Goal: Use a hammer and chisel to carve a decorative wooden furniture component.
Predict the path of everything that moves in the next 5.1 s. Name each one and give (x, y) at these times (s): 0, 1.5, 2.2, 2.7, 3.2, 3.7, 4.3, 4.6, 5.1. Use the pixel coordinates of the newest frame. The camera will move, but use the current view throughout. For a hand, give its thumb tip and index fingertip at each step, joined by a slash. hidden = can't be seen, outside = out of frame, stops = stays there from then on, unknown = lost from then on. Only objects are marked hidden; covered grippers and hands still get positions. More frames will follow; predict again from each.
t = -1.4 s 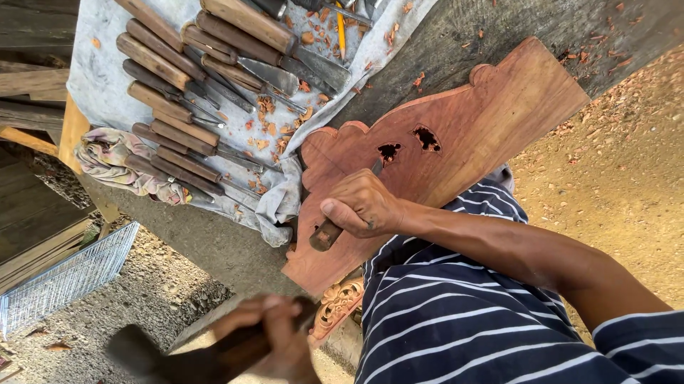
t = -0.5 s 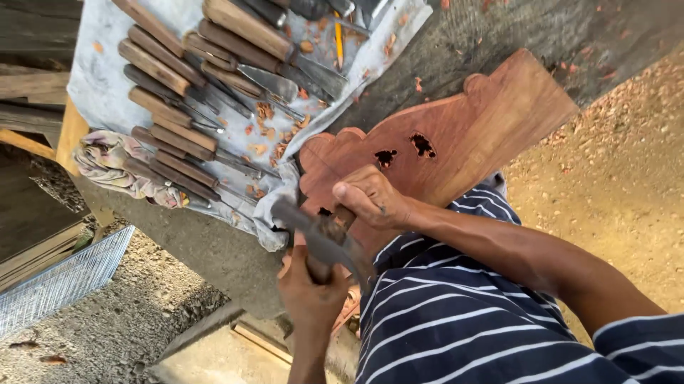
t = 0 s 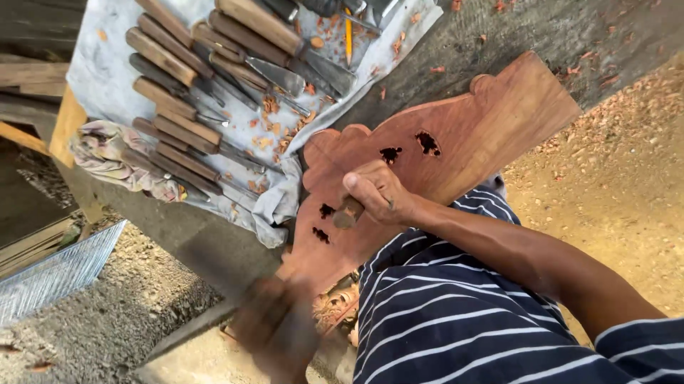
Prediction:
claw hammer: (262, 304) (328, 206) (310, 234) (277, 290) (284, 308) (305, 285) (347, 254) (286, 285) (255, 299)
flat chisel with a brown wooden handle: (357, 196) (388, 136) (355, 248) (360, 211) (364, 208) (368, 204) (374, 205) (413, 184) (374, 213)
left hand: (292, 293)/(286, 312) (338, 219)/(323, 227) (329, 235)/(316, 224) (309, 270)/(297, 280) (323, 286)/(303, 292) (342, 284)/(307, 265) (332, 265)/(329, 274) (326, 279)/(311, 280) (312, 282)/(297, 297)
right hand: (351, 175)/(352, 203) (384, 99)/(383, 136) (327, 273)/(340, 272) (333, 217)/(357, 224) (340, 206)/(362, 219) (348, 192)/(366, 212) (357, 193)/(373, 208) (402, 174)/(398, 180) (348, 213)/(367, 226)

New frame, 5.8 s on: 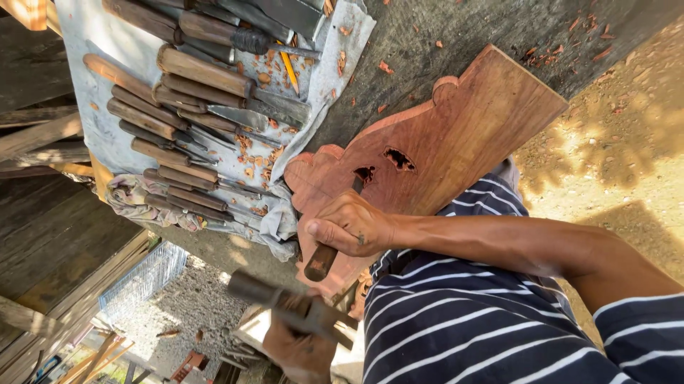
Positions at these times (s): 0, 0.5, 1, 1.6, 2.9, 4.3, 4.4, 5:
claw hammer: (294, 308) (265, 354) (319, 298) (327, 282) (255, 306) (307, 268) (293, 277) (270, 299)
left hand: (332, 295)/(311, 286) (302, 302)/(292, 321) (330, 288)/(316, 296) (344, 302)/(318, 287) (306, 289)/(294, 301) (326, 277)/(309, 274) (317, 281)/(301, 271) (306, 290)/(294, 299)
right hand: (312, 222)/(342, 231) (313, 241)/(341, 244) (316, 230)/(345, 236) (321, 224)/(342, 233) (300, 223)/(334, 230) (320, 201)/(345, 217) (331, 211)/(352, 227) (313, 255)/(345, 251)

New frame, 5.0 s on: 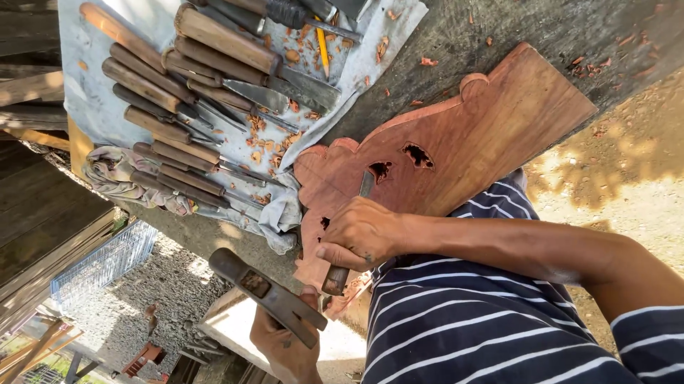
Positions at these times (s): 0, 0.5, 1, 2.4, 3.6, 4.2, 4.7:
claw hammer: (269, 297) (281, 362) (319, 281) (328, 293) (280, 358) (328, 336) (296, 300)
flat chisel with a brown wooden handle: (349, 233) (343, 227) (342, 224) (357, 231) (356, 239) (358, 222) (361, 226)
left hand: (306, 289)/(294, 299) (311, 296)/(304, 309) (319, 293)/(314, 296) (336, 291)/(325, 301) (325, 309)/(316, 332) (348, 295)/(336, 308) (328, 286)/(315, 291)
right hand: (320, 253)/(351, 251) (313, 230)/(347, 236) (318, 217)/(347, 227) (331, 226)/(361, 237) (329, 238)/(363, 244) (336, 215)/(362, 225) (336, 246)/(365, 240)

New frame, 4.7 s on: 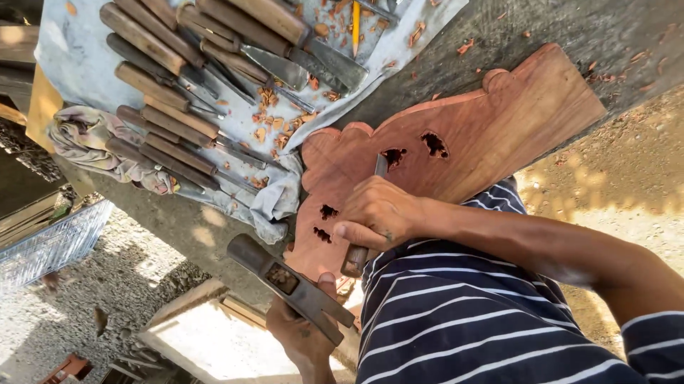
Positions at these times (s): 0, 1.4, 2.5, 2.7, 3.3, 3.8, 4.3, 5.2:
claw hammer: (293, 290) (318, 239) (322, 231) (299, 259) (241, 295) (279, 302) (323, 254) (378, 266)
flat chisel with a brown wooden handle: (366, 217) (341, 141) (391, 233) (340, 272) (357, 223) (358, 219) (365, 159) (458, 260)
left hand: (326, 276)/(311, 282) (338, 249)/(325, 255) (334, 247)/(321, 254) (316, 265)/(310, 259) (290, 291)/(275, 299) (298, 274)/(301, 294) (341, 269)/(323, 263) (402, 276)/(388, 281)
right hand: (340, 234)/(368, 231) (331, 121)/(339, 168) (376, 244)/(369, 221) (314, 314)/(326, 282) (326, 243)/(352, 229) (340, 212)/(348, 221) (370, 130)/(368, 171) (445, 305)/(449, 281)

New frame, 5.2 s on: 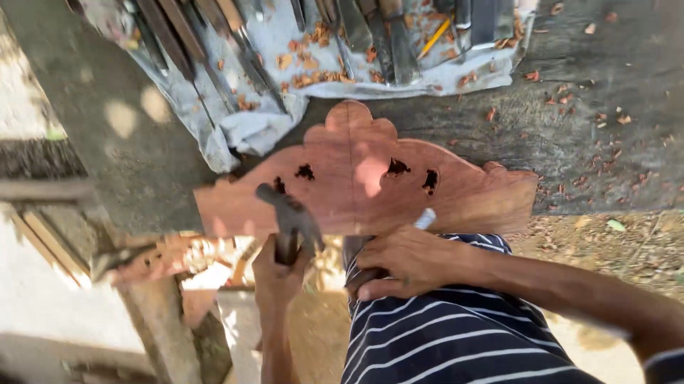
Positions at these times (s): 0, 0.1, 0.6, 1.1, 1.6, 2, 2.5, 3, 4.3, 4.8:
claw hammer: (289, 229) (286, 263) (342, 325) (346, 320) (378, 364) outside (381, 267) (317, 264) (313, 148) (326, 230)
flat chisel with a brown wooden handle: (390, 254) (386, 251) (394, 219) (388, 214) (380, 208) (378, 202) (384, 209) (410, 188) (449, 188) (483, 221)
left hand: (308, 249)/(291, 248) (317, 265)/(304, 265) (375, 301)/(364, 309) (380, 299)/(367, 303) (376, 369)/(368, 366) (375, 294)/(370, 301) (395, 277)/(379, 270) (341, 257)/(333, 261) (317, 191)/(314, 157) (462, 332)/outside
right hand: (362, 290)/(367, 270) (368, 295)/(383, 276) (375, 246)/(400, 240) (368, 240)/(397, 233) (356, 213)/(393, 216) (349, 207)/(391, 214) (360, 206)/(391, 216) (395, 204)/(393, 202) (422, 161)/(425, 165) (415, 189)/(424, 193)

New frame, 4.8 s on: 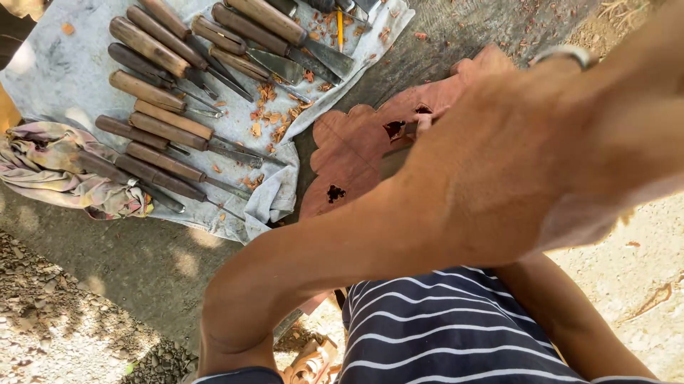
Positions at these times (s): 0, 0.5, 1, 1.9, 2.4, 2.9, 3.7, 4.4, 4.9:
claw hammer: (398, 160) (507, 113) (391, 116) (559, 100) (442, 131) (451, 123) (315, 235) (364, 183) (576, 103)
flat chisel with a brown wooden handle: (513, 117) (565, 117) (473, 103) hidden hidden hidden (457, 97) (461, 106) hidden
left hand: (551, 139)/(633, 99) (476, 116)/(561, 96) (363, 151)/(388, 79) (515, 155)/(593, 113) (433, 133)/(484, 85) (429, 131)/(497, 75) (326, 249)/(296, 207) (362, 210)/(342, 148) (463, 165)/(497, 107)
right hand: (438, 120)/(447, 120) (403, 131)/(415, 121) (445, 110)/(453, 105) (412, 142)/(412, 119) (402, 145)/(401, 120) (416, 120)/(403, 116) (427, 109)/(435, 103) (428, 120)/(437, 109) (407, 142)/(401, 121)

